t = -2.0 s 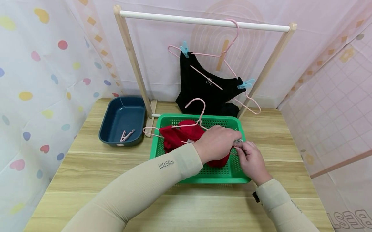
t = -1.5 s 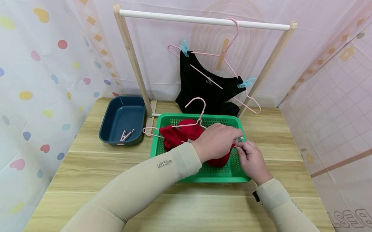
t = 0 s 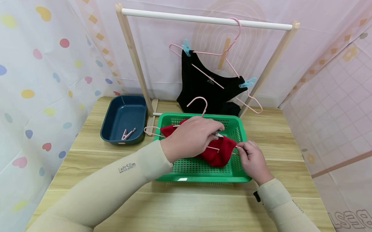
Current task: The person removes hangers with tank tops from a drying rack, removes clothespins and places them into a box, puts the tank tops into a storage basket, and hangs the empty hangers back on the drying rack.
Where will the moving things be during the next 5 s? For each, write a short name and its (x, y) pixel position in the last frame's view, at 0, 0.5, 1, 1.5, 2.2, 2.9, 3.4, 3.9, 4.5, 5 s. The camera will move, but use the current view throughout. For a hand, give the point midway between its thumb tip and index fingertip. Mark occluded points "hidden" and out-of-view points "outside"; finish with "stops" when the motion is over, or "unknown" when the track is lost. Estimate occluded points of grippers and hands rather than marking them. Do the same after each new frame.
pale grey clothespin: (219, 135) (204, 133) (187, 129) (167, 117) (135, 112) (127, 121) (131, 124) (129, 127) stops
pink wire hanger: (202, 117) (205, 135) (199, 134) stops
red tank top: (214, 152) (202, 148) (199, 145) stops
left hand: (212, 135) (197, 131) (182, 127) (160, 116) (126, 113) (116, 121) (120, 126) (119, 126) (118, 129) (119, 129)

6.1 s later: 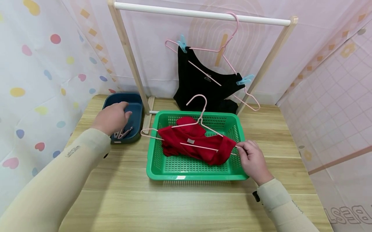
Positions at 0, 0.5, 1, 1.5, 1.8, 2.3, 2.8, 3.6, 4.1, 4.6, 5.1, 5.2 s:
pink wire hanger: (198, 132) (198, 132) (198, 132) (198, 132) (198, 132) (198, 132) (200, 132) (206, 132) (208, 132) (210, 132) stops
left hand: (123, 109) (141, 112) (153, 120) (159, 128) (159, 131) (158, 130) (157, 129) (151, 127) (149, 127) stops
right hand: (227, 146) (228, 146) (228, 146) (227, 147) (227, 147) (228, 147) (229, 147) (235, 147) (237, 148) (239, 147) stops

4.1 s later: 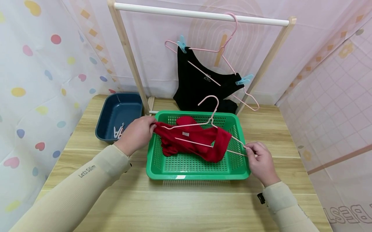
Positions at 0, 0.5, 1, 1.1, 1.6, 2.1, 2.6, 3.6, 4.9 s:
pink wire hanger: (208, 132) (209, 132) (212, 132) (212, 132) (213, 132) (213, 132) (215, 131) stops
left hand: (149, 127) (148, 125) (148, 125) (148, 125) (149, 124) (154, 122) (152, 120) (152, 124) (155, 120)
right hand: (236, 147) (238, 147) (240, 147) (240, 147) (240, 147) (240, 148) stops

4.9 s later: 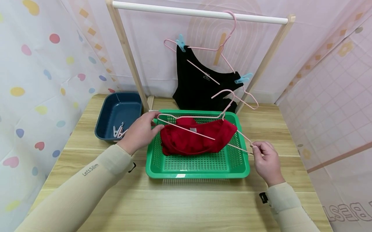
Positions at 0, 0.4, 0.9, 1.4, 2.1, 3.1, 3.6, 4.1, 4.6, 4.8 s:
pink wire hanger: (216, 128) (214, 128) (209, 130) (203, 129) (197, 128) (191, 127) (187, 127) (182, 125) (178, 122) (176, 121)
left hand: (154, 120) (158, 121) (160, 125) (159, 129) (153, 129) (147, 129) (143, 128) (139, 126) (133, 124) (132, 123)
right hand: (243, 145) (241, 144) (238, 144) (233, 141) (226, 134) (220, 136) (222, 136) (224, 137) (226, 138) (227, 138)

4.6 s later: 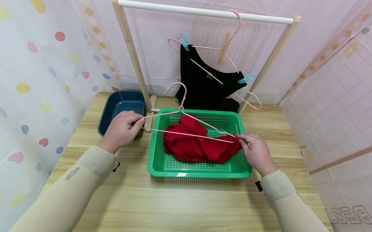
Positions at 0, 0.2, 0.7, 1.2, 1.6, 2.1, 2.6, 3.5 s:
pink wire hanger: (180, 121) (179, 120) (178, 119) (180, 118) (182, 117) (185, 114) (189, 106) (194, 75)
left hand: (137, 122) (135, 121) (134, 121) (136, 119) (138, 117) (141, 114) (144, 108) (152, 84)
right hand: (229, 137) (229, 138) (229, 139) (229, 141) (228, 141) (225, 143) stops

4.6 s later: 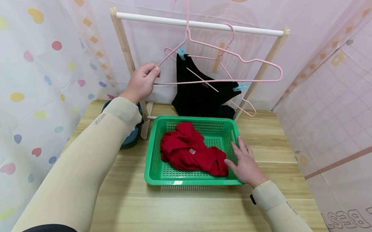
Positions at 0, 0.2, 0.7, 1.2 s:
pink wire hanger: (191, 59) (189, 59) (188, 64) (188, 70)

